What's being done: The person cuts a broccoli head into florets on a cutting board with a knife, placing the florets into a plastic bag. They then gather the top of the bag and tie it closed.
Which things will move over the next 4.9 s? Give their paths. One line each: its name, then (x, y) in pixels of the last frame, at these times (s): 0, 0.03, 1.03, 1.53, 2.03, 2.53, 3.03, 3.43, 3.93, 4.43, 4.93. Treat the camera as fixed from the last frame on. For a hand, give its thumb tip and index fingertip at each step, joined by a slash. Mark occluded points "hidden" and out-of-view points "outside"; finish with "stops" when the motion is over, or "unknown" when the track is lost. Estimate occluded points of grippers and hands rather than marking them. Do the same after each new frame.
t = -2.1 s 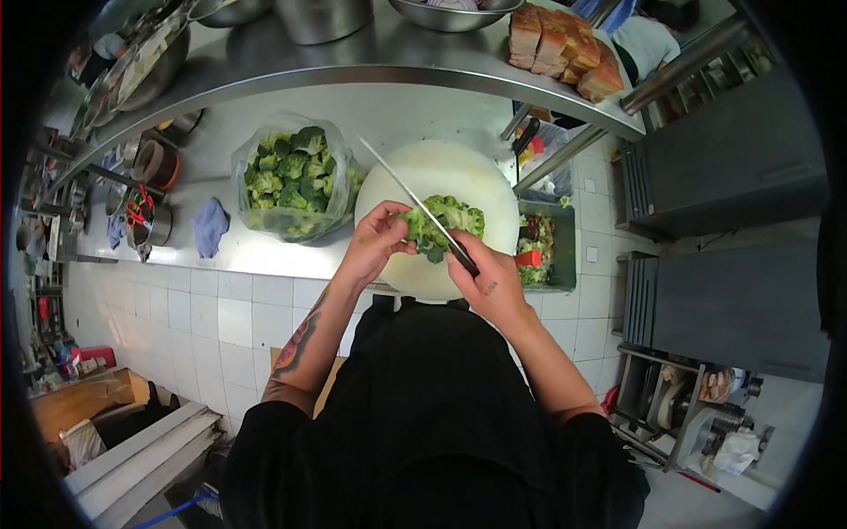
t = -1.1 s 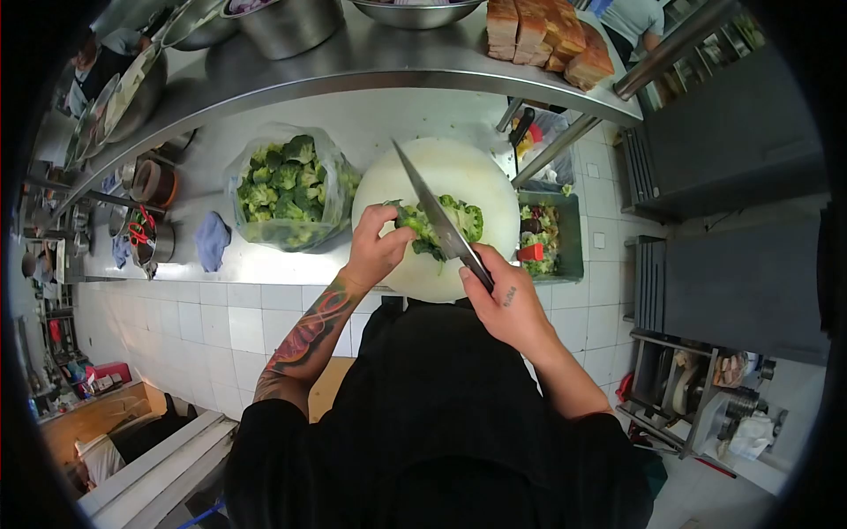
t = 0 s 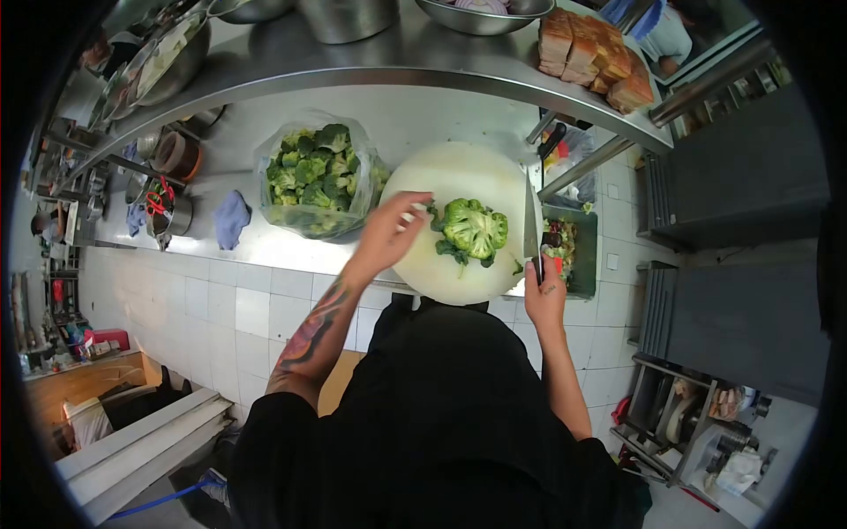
black-handled chef's knife: (532, 227) (532, 228) (493, 207) (472, 223) (466, 213) (545, 218) (536, 234) (532, 236) (471, 213) (468, 207) (537, 220)
broccoli floret: hidden hidden hidden (445, 247) (449, 244) (324, 151) hidden hidden hidden hidden hidden
broccoli floret: hidden hidden hidden hidden hidden hidden hidden hidden hidden (437, 220) (384, 187)
left hand: (419, 212)/(421, 187) (437, 218)/(441, 195) (432, 225)/(433, 218) (465, 249)/(455, 231) (456, 243)/(454, 231) (322, 154)/(318, 139) (317, 138)/(296, 99) (478, 257)/(463, 238) (464, 238)/(456, 218) (441, 228)/(441, 208) (390, 187)/(390, 166)
right hand: (530, 261)/(537, 249) (529, 260)/(537, 249) (498, 255)/(506, 234) (487, 266)/(490, 245) (479, 260)/(484, 238) (536, 263)/(537, 250) (528, 276)/(533, 263) (531, 272)/(538, 260) (486, 260)/(491, 237) (481, 253)/(487, 234) (530, 263)/(533, 250)

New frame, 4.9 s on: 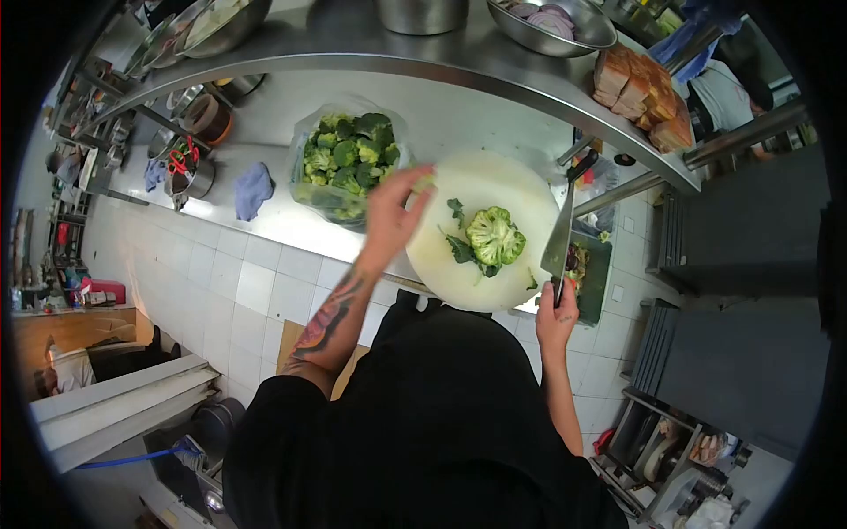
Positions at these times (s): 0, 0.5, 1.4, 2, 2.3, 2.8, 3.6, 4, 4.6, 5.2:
black-handled chef's knife: (560, 241) (550, 250) (501, 215) (492, 226) (490, 219) (493, 221) (498, 222) (501, 227) (506, 214) (492, 230)
broccoli head: (495, 237) (495, 237) (489, 236) (491, 239) (494, 238) (493, 236) (490, 235) (490, 235) (490, 249) (486, 251)
broccoli floret: hidden hidden hidden hidden hidden (477, 233) (328, 123) hidden hidden hidden
left hand: (427, 185)/(430, 164) (461, 245)/(462, 233) (486, 232)/(470, 210) (476, 236)/(467, 218) (480, 240)/(471, 220) (480, 240)/(477, 217) (327, 118)/(328, 109) (472, 226)/(475, 202) (487, 255)/(474, 232) (472, 256)/(472, 229)
right hand: (547, 281)/(551, 269) (545, 285)/(553, 275) (506, 263)/(517, 243) (499, 271)/(508, 253) (499, 267)/(508, 252) (502, 260)/(511, 249) (504, 265)/(512, 252) (506, 270)/(513, 256) (509, 270)/(520, 249) (502, 274)/(508, 260)

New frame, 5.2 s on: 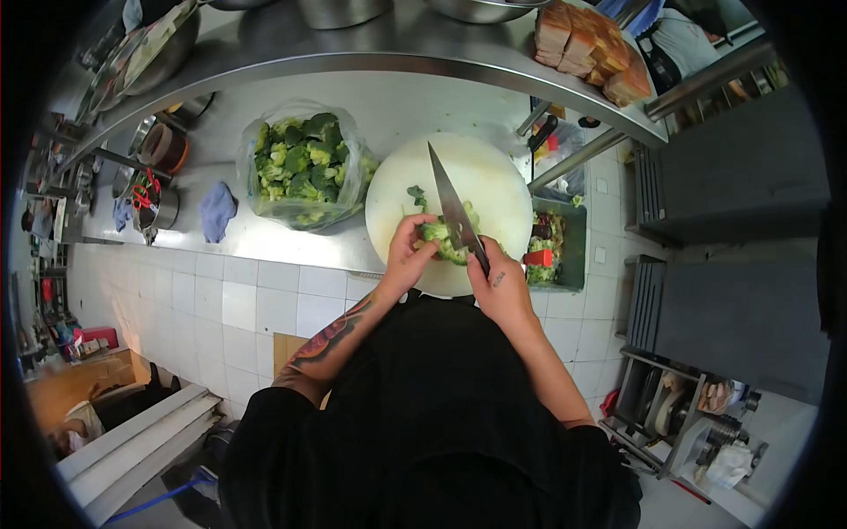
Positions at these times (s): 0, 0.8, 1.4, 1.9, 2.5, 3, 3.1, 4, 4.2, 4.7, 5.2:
black-handled chef's knife: (454, 212) (478, 209) (477, 208) (487, 205) (452, 189) (446, 180) (444, 180) (447, 178) (451, 179) (468, 176) (497, 189)
broccoli head: (453, 234) (452, 209) (452, 209) (458, 206) (452, 204) (451, 202) (453, 205) (451, 201) (449, 204) (459, 210) (459, 210)
broccoli floret: (431, 231) (314, 150) hidden hidden hidden hidden hidden hidden hidden hidden hidden
broccoli floret: hidden hidden hidden hidden hidden hidden hidden hidden (433, 207) (412, 195) hidden
left hand: (439, 241)/(436, 214) (316, 153)/(311, 136) (407, 208)/(418, 183) (451, 223)/(441, 201) (440, 216)/(434, 200) (438, 207)/(433, 198) (439, 208)/(435, 199) (430, 199)/(431, 190) (423, 200)/(429, 192) (396, 189)/(406, 178) (293, 127)/(291, 116)
right hand: (471, 255)/(475, 240) (489, 246)/(492, 233) (487, 247)/(493, 231) (493, 251)/(500, 234) (462, 228)/(470, 209) (456, 222)/(464, 205) (456, 224)/(464, 207) (452, 215)/(459, 204) (457, 216)/(463, 205) (472, 213)/(475, 202) (496, 231)/(499, 216)

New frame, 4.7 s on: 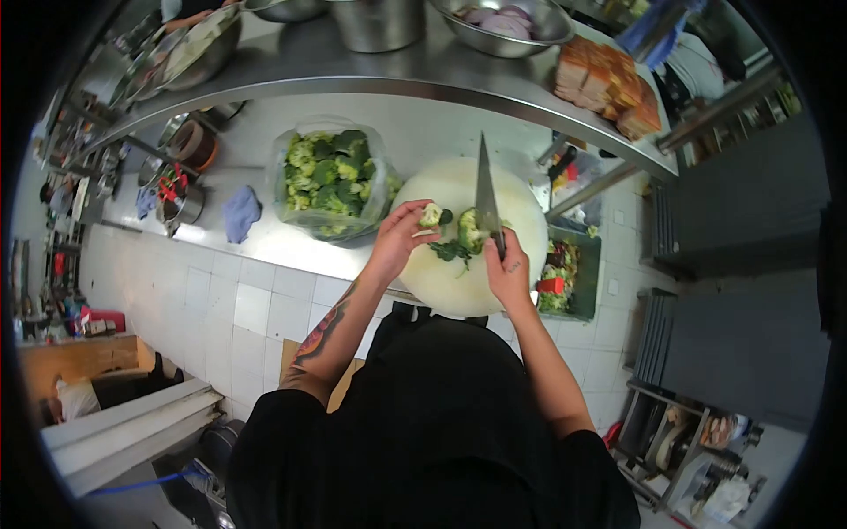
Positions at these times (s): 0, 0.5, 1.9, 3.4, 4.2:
black-handled chef's knife: (487, 201) (515, 215) (494, 219) (539, 257) (520, 239)
broccoli head: (472, 230) (472, 230) (490, 229) (493, 228) (480, 234)
broccoli floret: hidden hidden (477, 237) (297, 190) hidden
left hand: (418, 209)/(428, 200) (324, 141)/(323, 130) (477, 248)/(474, 226) (299, 189)/(294, 178) (473, 240)/(466, 227)
right hand: (489, 238)/(493, 227) (511, 256)/(514, 242) (499, 259)/(506, 243) (532, 298)/(538, 284) (522, 282)/(532, 262)

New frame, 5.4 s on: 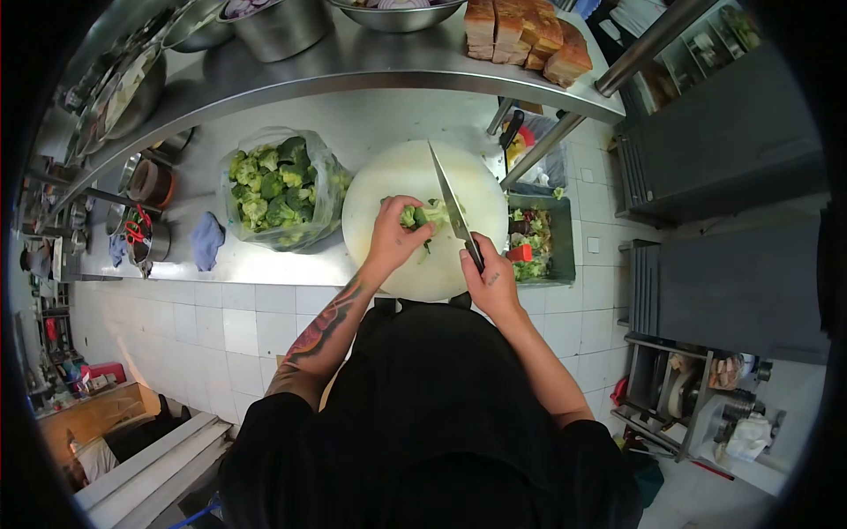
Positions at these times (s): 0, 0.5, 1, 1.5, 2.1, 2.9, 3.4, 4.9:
black-handled chef's knife: (454, 209) (432, 209) (438, 204) (443, 204) (439, 207) (439, 272) (511, 235) (450, 225)
broccoli head: (430, 216) (434, 218) (437, 219) (437, 219) (437, 219) (401, 152) (383, 195) (400, 246)
broccoli leaf scraps: (412, 238) (412, 238) (412, 238) (412, 238) (412, 238) (407, 236) (510, 219) hidden
broccoli floret: hidden (408, 222) (410, 216) (338, 194) hidden hidden hidden hidden
left hand: (431, 222)/(418, 201) (426, 227)/(414, 208) (429, 219)/(420, 210) (350, 182)/(351, 182) (328, 181)/(310, 161) (384, 155)/(391, 151) (362, 199)/(369, 193) (398, 252)/(391, 229)
right hand: (464, 250)/(469, 235) (445, 245)/(450, 231) (450, 238)/(455, 224) (454, 242)/(458, 229) (453, 243)/(458, 229) (468, 304)/(463, 288) (510, 261)/(512, 244) (464, 258)/(465, 242)

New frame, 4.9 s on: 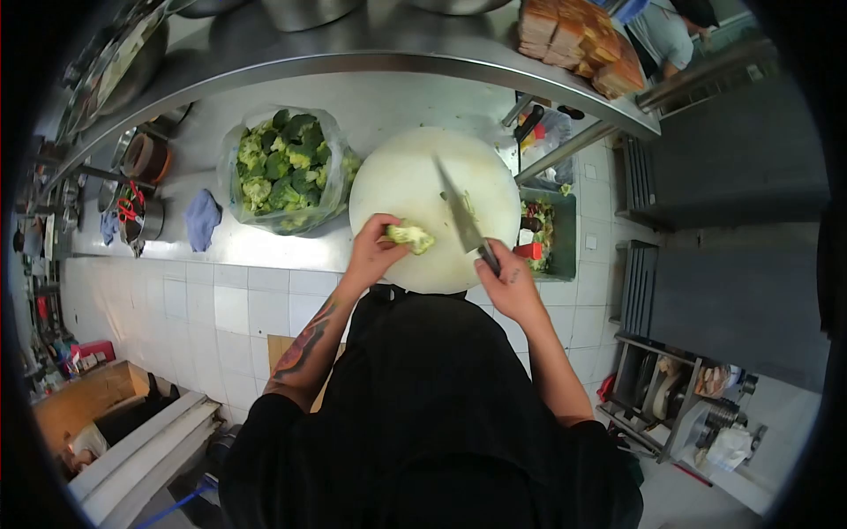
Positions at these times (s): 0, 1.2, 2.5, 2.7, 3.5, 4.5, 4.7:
black-handled chef's knife: (464, 220) (468, 195) stops
broccoli head: (410, 237) (442, 208) (466, 249) (474, 261) (477, 257) hidden hidden
left hand: (407, 242)/(402, 218) (444, 220)/(439, 182) (440, 216)/(426, 194) (410, 196)/(419, 198) (239, 158)/(209, 137) (197, 177)/(198, 149) (184, 149)/(191, 124)
right hand: (478, 255)/(479, 238) (456, 223)/(458, 201) (455, 247)/(460, 239) (471, 250)/(462, 240) (466, 257)/(471, 233) (340, 155)/(363, 121) (290, 114)/(300, 89)

